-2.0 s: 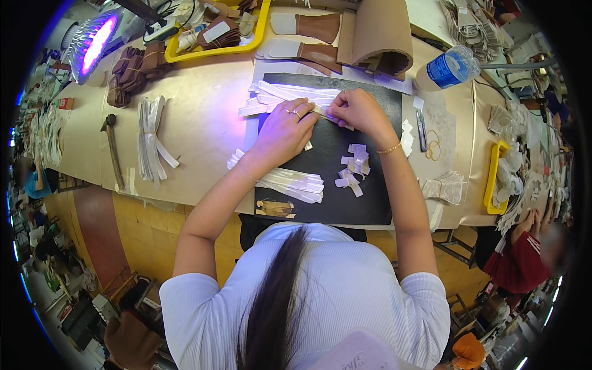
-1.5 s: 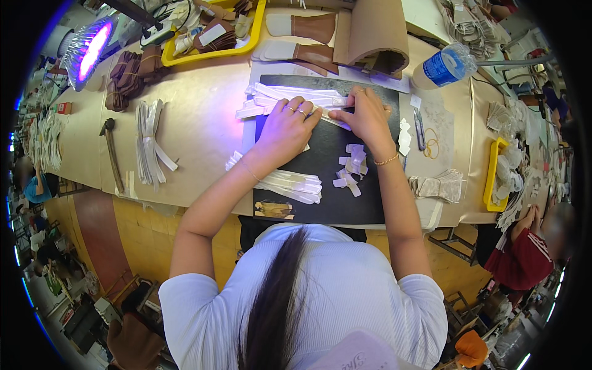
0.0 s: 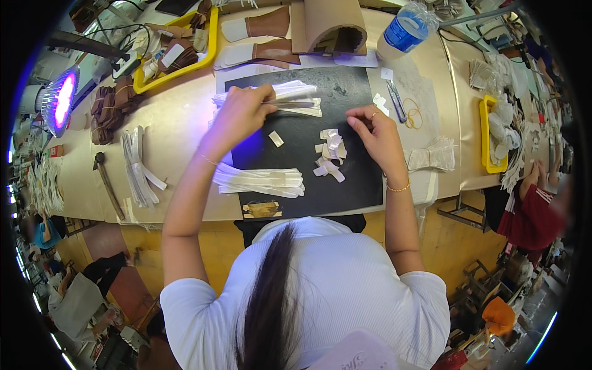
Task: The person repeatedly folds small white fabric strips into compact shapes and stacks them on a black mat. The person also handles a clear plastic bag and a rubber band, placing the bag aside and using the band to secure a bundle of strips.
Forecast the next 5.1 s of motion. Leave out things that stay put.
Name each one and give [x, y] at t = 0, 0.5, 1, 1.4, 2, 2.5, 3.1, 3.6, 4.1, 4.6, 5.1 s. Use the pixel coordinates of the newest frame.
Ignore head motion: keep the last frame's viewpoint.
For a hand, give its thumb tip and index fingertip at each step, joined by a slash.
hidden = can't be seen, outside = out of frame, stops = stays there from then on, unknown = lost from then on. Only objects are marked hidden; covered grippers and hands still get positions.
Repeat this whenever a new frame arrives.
white fabric strip: [268, 105] [271, 184] hidden hidden hidden hidden hidden hidden hidden hidden hidden
white fabric strip: hidden hidden hidden hidden [267, 105] [267, 105] [267, 105] [270, 105] [270, 104] [261, 181] hidden
small white fabric tab: [301, 105] [296, 180] hidden hidden hidden hidden hidden hidden hidden hidden hidden
small white fabric tab: hidden hidden [336, 140] [360, 138] [303, 102] [296, 105] [302, 105] [301, 104] [302, 104] [289, 179] hidden
left hand: [272, 106]/[268, 101] [255, 193]/[252, 187] [315, 158]/[331, 145] [319, 154]/[330, 142] [284, 132]/[289, 121] [282, 130]/[290, 112] [283, 127]/[293, 105] [284, 110]/[283, 102] [284, 108]/[284, 102] [263, 186]/[263, 176] [330, 177]/[334, 152]
right hand: [350, 121]/[349, 113] [342, 147]/[340, 140] [341, 147]/[339, 143] [364, 139]/[367, 136] [309, 101]/[313, 101] [303, 101]/[307, 102] [307, 102]/[319, 97] [340, 135]/[335, 123] [338, 141]/[340, 137] [332, 140]/[333, 135] [334, 136]/[336, 133]

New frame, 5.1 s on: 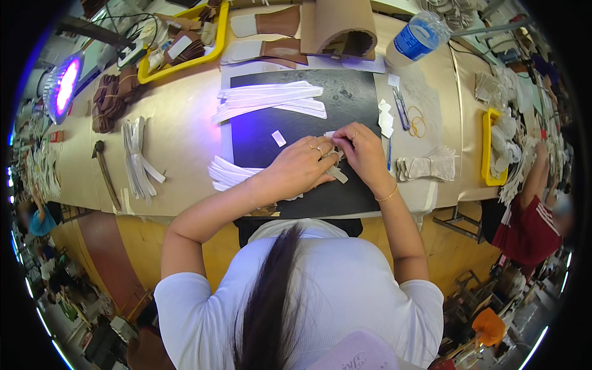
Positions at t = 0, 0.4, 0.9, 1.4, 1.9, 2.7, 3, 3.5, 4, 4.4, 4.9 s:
white fabric strip: hidden hidden [266, 99] [266, 99] [272, 99] [272, 104] [271, 180] hidden hidden hidden [268, 178]
small white fabric tab: [333, 143] [349, 113] [301, 95] [299, 95] [304, 92] [297, 93] [294, 170] hidden hidden hidden hidden
small white fabric tab: hidden hidden hidden hidden hidden hidden hidden [331, 140] [391, 106] [322, 94] [299, 102]
left hand: [331, 180]/[337, 156] [333, 178]/[337, 156] [295, 126]/[293, 108] [297, 121]/[298, 99] [292, 106]/[291, 90] [276, 105]/[271, 102] [285, 179]/[284, 165] [336, 156]/[334, 129] [333, 152]/[335, 133] [321, 148]/[322, 139] [290, 123]/[291, 109]
right hand: [337, 139]/[340, 136] [353, 108]/[352, 101] [306, 90]/[310, 93] [305, 91]/[308, 94] [337, 91]/[344, 90] [340, 144]/[342, 140] [343, 146]/[343, 140] [342, 143]/[338, 137] [392, 109]/[392, 105] [326, 97]/[324, 93] [306, 101]/[310, 106]

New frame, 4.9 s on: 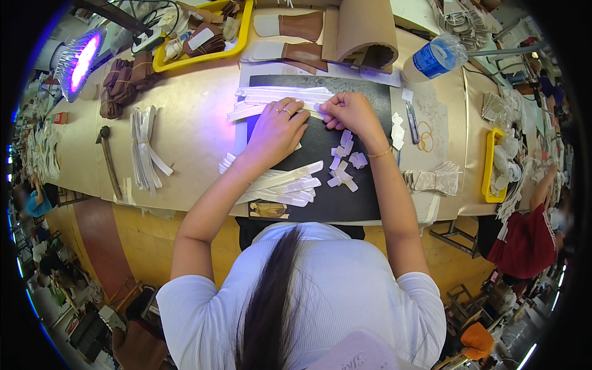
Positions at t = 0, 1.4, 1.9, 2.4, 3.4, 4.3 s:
white fabric strip: [285, 105] [291, 106] [292, 108] [272, 183] hidden hidden
small white fabric tab: hidden hidden hidden [344, 150] [313, 93] [313, 91]
left hand: [304, 127]/[307, 113] [307, 108]/[305, 100] [304, 111]/[299, 105] [288, 181]/[288, 168] [310, 129]/[307, 103] [312, 123]/[309, 96]
right hand: [321, 106]/[324, 112] [356, 136]/[357, 129] [346, 152]/[335, 145] [350, 147]/[349, 145] [320, 92]/[322, 86] [319, 96]/[324, 86]

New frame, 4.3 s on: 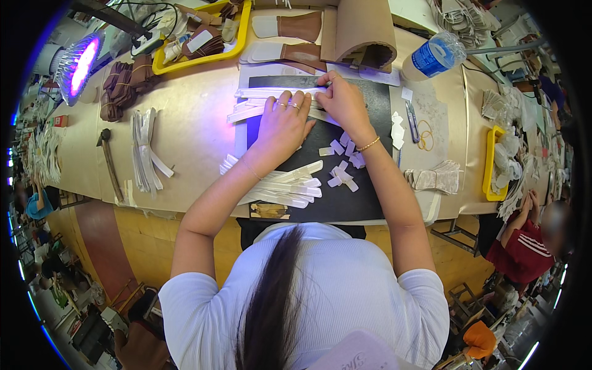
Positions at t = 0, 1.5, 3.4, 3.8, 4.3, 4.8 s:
white fabric strip: [281, 92] [273, 176] hidden hidden hidden hidden
small white fabric tab: hidden [323, 93] [294, 129] [328, 159] [309, 98] [307, 99]
left hand: [312, 123]/[308, 96] [283, 180]/[284, 168] [283, 127]/[286, 129] [315, 145]/[312, 160] [300, 123]/[298, 105] [301, 123]/[299, 108]
right hand: [318, 96]/[323, 86] [322, 98]/[320, 92] [425, 230]/[430, 229] [356, 176]/[354, 166] [318, 97]/[318, 100] [309, 96]/[316, 102]

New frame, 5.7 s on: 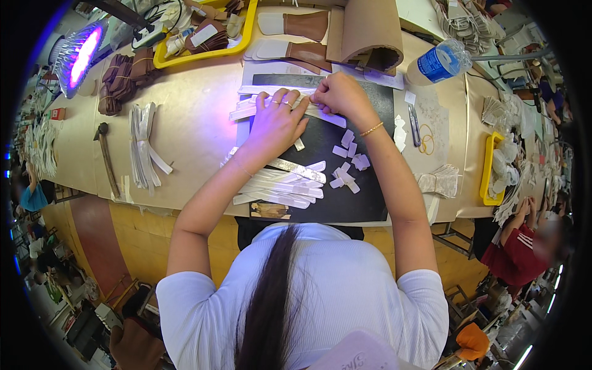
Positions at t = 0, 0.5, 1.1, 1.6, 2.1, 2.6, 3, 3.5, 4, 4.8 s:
white fabric strip: [284, 101] [284, 100] [287, 97] [280, 175] hidden hidden hidden hidden hidden hidden
white fabric strip: hidden hidden hidden [275, 104] [275, 104] [275, 104] [275, 104] [278, 107] [275, 172] hidden
small white fabric tab: [312, 98] [314, 100] [316, 102] [304, 177] hidden hidden hidden hidden hidden hidden
small white fabric tab: [339, 152] [339, 152] [339, 152] [338, 146] [304, 96] [303, 96] [308, 101] [304, 105] [303, 174] hidden
small white fabric tab: [299, 143] [299, 143] [299, 143] [299, 143] [299, 143] [299, 143] [299, 143] [299, 143] [303, 152] [308, 151]
left hand: [304, 120]/[306, 98] [301, 101]/[302, 90] [299, 98]/[302, 91] [285, 173]/[288, 163] [295, 133]/[296, 117] [297, 127]/[297, 107] [297, 122]/[298, 106] [290, 107]/[288, 100] [274, 169]/[273, 160] [309, 163]/[309, 141]
right hand: [311, 98]/[321, 98] [351, 106]/[359, 98] [349, 139]/[348, 128] [342, 151]/[342, 146] [310, 99]/[309, 90] [307, 101]/[311, 88] [318, 102]/[330, 83] [332, 146]/[330, 137] [305, 141]/[304, 135] [316, 151]/[321, 144]

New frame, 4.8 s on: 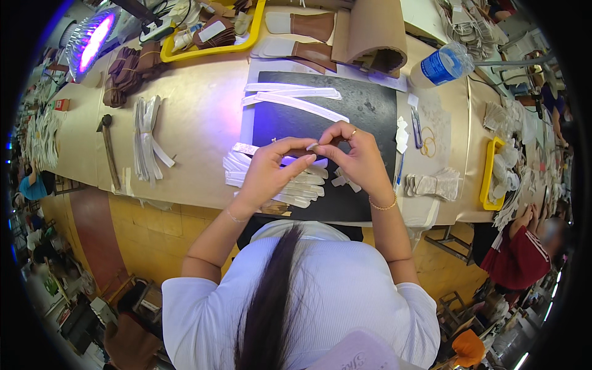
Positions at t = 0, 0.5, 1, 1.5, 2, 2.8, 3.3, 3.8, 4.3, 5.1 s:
white fabric strip: [301, 103] [301, 103] [301, 103] [301, 103] [301, 103] [301, 103] [301, 103] [298, 106] [299, 108] [297, 119]
small white fabric tab: [312, 147] [327, 137] [323, 146] [312, 138] [300, 124] hidden hidden hidden hidden hidden
small white fabric tab: hidden hidden hidden [351, 152] [341, 112] [328, 114] [332, 116] [320, 111] [324, 115] [342, 102]
left hand: [312, 160]/[313, 139] [317, 158]/[324, 132] [314, 150]/[319, 139] [295, 128]/[308, 134] [302, 125]/[303, 125] [315, 140]/[316, 133] [317, 134]/[315, 129] [313, 109]/[310, 110] [316, 123]/[312, 118] [313, 144]/[309, 140]
right hand: [319, 148]/[324, 142] [322, 150]/[329, 140] [325, 154]/[327, 148] [351, 154]/[353, 156] [344, 111]/[343, 105] [334, 112]/[340, 105] [339, 119]/[348, 107] [328, 119]/[331, 113] [330, 120]/[339, 116] [344, 104]/[348, 100]

